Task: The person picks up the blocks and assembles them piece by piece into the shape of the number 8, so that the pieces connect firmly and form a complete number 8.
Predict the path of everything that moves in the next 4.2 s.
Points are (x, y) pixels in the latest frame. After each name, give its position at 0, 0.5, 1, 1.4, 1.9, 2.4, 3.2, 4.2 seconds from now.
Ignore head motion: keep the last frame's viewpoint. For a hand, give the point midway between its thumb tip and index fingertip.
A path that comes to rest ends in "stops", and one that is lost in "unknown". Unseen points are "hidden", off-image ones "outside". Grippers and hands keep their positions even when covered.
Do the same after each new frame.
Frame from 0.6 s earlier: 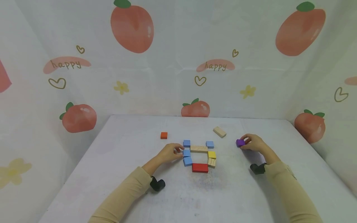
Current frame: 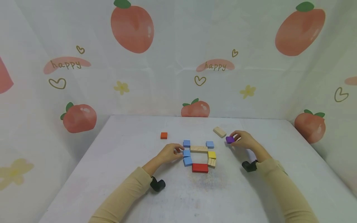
purple square block: (230, 140) (221, 136) (216, 134) (213, 134) (210, 134) stops
right hand: (230, 142) (221, 138) (216, 135) (212, 136) (210, 136) stops

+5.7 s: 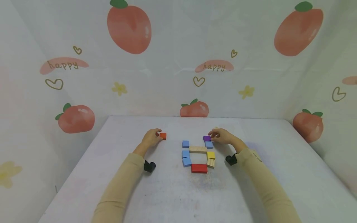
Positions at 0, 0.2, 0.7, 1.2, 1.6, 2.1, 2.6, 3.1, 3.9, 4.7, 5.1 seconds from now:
orange-red square block: (163, 136) (163, 136) (164, 135) (167, 135) (172, 134) (180, 135) (185, 135) stops
left hand: (160, 135) (160, 136) (161, 136) (164, 135) (169, 134) (178, 135) (182, 135) stops

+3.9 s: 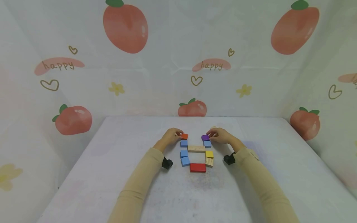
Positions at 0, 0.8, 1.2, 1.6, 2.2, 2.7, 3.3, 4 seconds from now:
right hand: (207, 138) (207, 138) (207, 138) (208, 136) (217, 130) (218, 133) (219, 133) (216, 131)

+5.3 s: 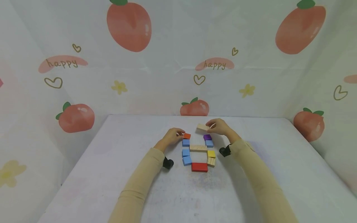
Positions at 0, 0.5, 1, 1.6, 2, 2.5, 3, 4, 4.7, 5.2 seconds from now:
plain wooden rectangular block: (203, 128) (200, 130) (198, 131) stops
right hand: (205, 129) (201, 130) (200, 131) (198, 133) (199, 133) (199, 134) (199, 134) (204, 133) (206, 137) (206, 137)

